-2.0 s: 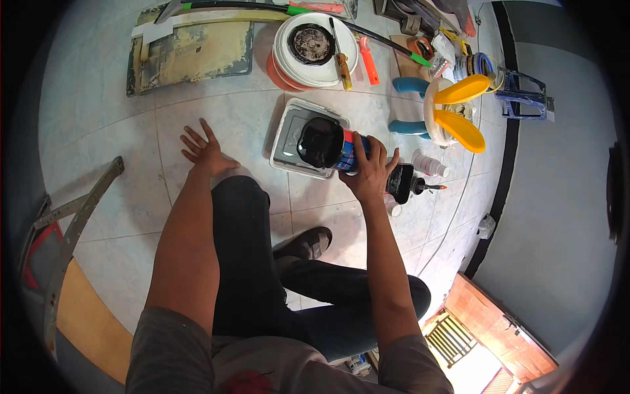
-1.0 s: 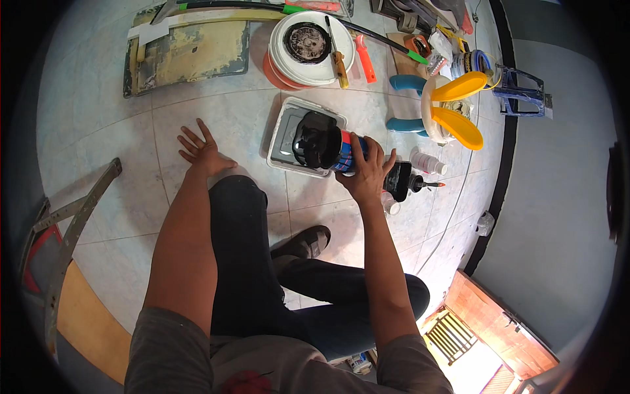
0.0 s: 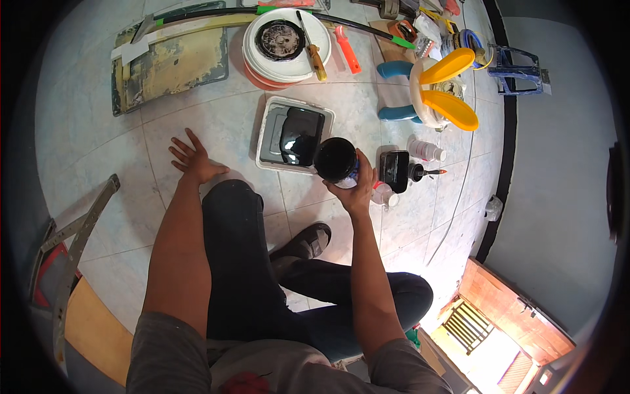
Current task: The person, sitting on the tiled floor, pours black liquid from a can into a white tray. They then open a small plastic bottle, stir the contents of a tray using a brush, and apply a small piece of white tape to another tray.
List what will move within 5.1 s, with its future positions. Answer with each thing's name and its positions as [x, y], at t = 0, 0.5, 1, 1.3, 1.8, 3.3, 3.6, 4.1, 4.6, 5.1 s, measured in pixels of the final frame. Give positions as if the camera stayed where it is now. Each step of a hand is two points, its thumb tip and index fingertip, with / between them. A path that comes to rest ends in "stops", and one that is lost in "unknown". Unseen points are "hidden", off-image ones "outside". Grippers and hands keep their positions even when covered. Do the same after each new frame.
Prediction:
blue can of black paint: [338, 163] [350, 170] [338, 180] [349, 177] [368, 150] [367, 159] stops
small clear plastic bottle: [383, 194] [383, 194] [383, 194] [383, 194] [383, 194] [378, 190] [384, 209] [392, 255] [395, 268] [373, 308]
white bottle cap: [392, 200] [392, 200] [392, 200] [392, 200] [392, 200] hidden [395, 208] [401, 234] [408, 276] [400, 314]
right hand: [326, 181]/[358, 150] [341, 190]/[359, 153] [349, 200]/[347, 166] [358, 215]/[359, 165] [353, 160]/[388, 151] [373, 192]/[386, 187] [382, 206]/[393, 201] [387, 266]/[393, 250] [385, 274]/[407, 250] [386, 326]/[386, 322]

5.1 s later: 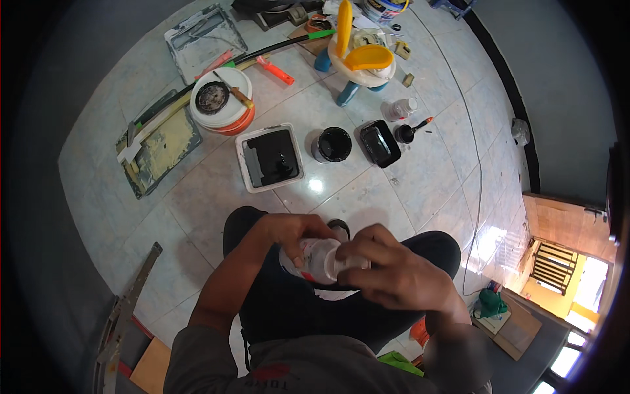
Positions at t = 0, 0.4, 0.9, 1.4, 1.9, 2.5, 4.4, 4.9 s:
small clear plastic bottle: [313, 260] [284, 277] [281, 269] [301, 216] [271, 191] [245, 189] stops
white bottle cap: [349, 262] [333, 286] [329, 280] [344, 205] [348, 181] hidden [346, 180] [346, 180]
yellow-handled screwdriver: [233, 90] [233, 90] [233, 90] [233, 90] [233, 90] [235, 90] [292, 174] [290, 169]
translucent inner bottle seal: hidden hidden hidden [318, 216] [273, 193] [245, 189] [236, 196] [235, 196]
left hand: [294, 270]/[339, 251] [274, 277]/[327, 275] [276, 276]/[324, 266] [309, 246]/[310, 202] [283, 214]/[261, 181] [265, 207]/[236, 186] [257, 210]/[228, 193] [257, 211]/[228, 193]
right hand: [366, 285]/[347, 276] [350, 318]/[328, 295] [352, 299]/[328, 290] [359, 182]/[367, 168] [342, 187]/[355, 176] [241, 102]/[254, 89] [297, 187]/[302, 189] [295, 182]/[300, 183]

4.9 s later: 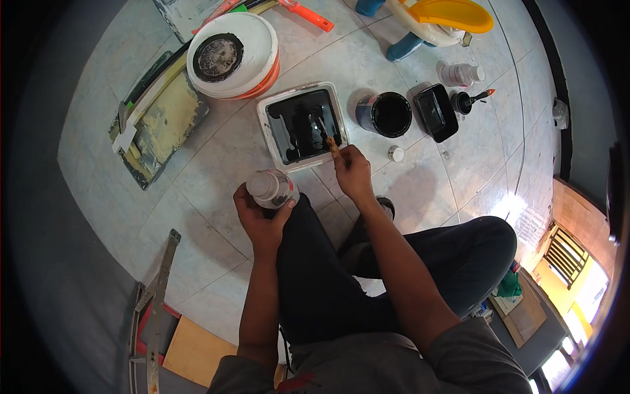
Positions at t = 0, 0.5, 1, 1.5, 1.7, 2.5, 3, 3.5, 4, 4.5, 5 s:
yellow-handled screwdriver: [329, 139] [328, 134] [324, 129] [319, 127] [319, 125] [315, 128] [321, 141] [331, 152] [333, 153] [330, 156] [421, 135]
translucent inner bottle seal: [262, 184] [261, 185] [260, 185] [259, 186] [260, 186] [259, 186] [263, 182] [266, 174] [265, 176] [265, 173] [267, 171]
left hand: [292, 202]/[251, 180] [291, 202]/[251, 180] [290, 202]/[250, 180] [290, 203]/[250, 180] [290, 202]/[250, 180] [289, 202]/[250, 180] [292, 200]/[253, 178] [294, 194]/[256, 177] [292, 196]/[256, 177] [289, 195]/[254, 175] [295, 195]/[260, 169]
right hand: [335, 155]/[340, 156] [333, 150]/[338, 152] [328, 143]/[333, 147] [327, 141]/[331, 146] [325, 138]/[329, 143] [326, 144]/[324, 147] [338, 156]/[334, 155] [346, 167]/[336, 165] [345, 163]/[329, 158] [340, 166]/[328, 164] [413, 153]/[401, 145]

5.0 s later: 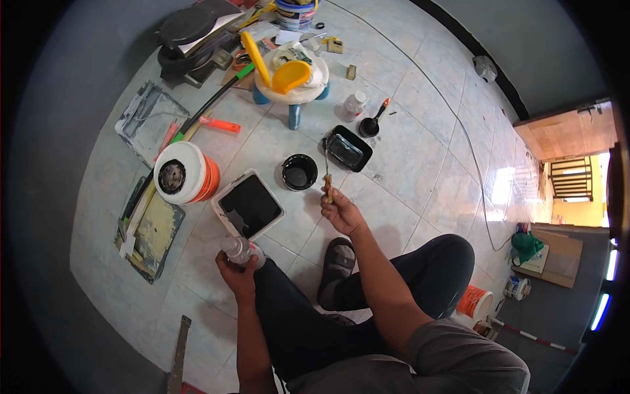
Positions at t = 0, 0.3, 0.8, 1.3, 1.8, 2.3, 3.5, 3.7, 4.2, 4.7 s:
yellow-handled screwdriver: [328, 175] [349, 177] [371, 161] [379, 148] [382, 143] [379, 143] [270, 170] [200, 167] [186, 173] [189, 159]
right hand: [334, 192]/[323, 190] [350, 191]/[342, 189] [374, 172]/[366, 171] [383, 153]/[380, 160] [388, 150]/[390, 148] [386, 153]/[387, 146] [302, 171]/[293, 169] [236, 159]/[233, 159] [210, 162]/[211, 160] [210, 154]/[213, 149]

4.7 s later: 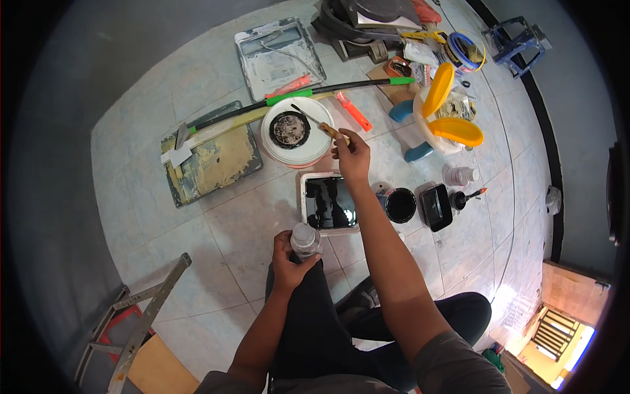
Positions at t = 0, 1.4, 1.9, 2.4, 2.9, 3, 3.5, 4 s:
small clear plastic bottle: [305, 241] [367, 256] [428, 289] [444, 320] stops
translucent inner bottle seal: [303, 234] [383, 247] [443, 290] [457, 329] stops
left hand: [317, 256]/[294, 233] [365, 260]/[364, 231] [412, 288]/[431, 262] [422, 325]/[458, 302] [420, 321]/[461, 300] stops
right hand: [338, 134]/[339, 130] [387, 268]/[399, 253] [447, 314]/[461, 292] [453, 347]/[475, 326] [455, 342]/[476, 326] stops

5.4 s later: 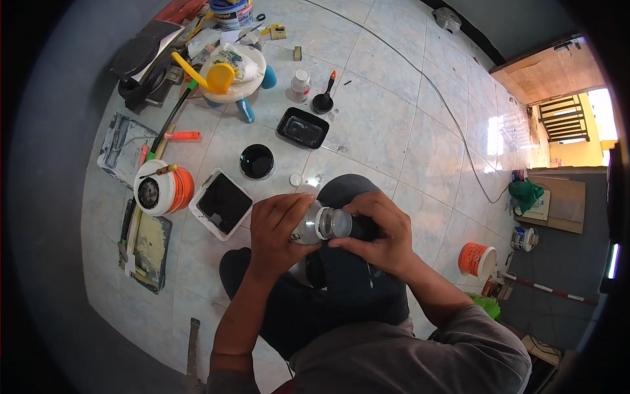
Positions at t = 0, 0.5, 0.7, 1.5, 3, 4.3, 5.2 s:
translucent inner bottle seal: [342, 224] [340, 220] [338, 219] [337, 216] [341, 219] [339, 209] [371, 188]
right hand: [333, 244]/[349, 210] [333, 241]/[349, 209] [332, 239]/[352, 209] [331, 239]/[347, 207] [347, 217]/[351, 205] [344, 203]/[340, 196] [376, 179]/[381, 175]

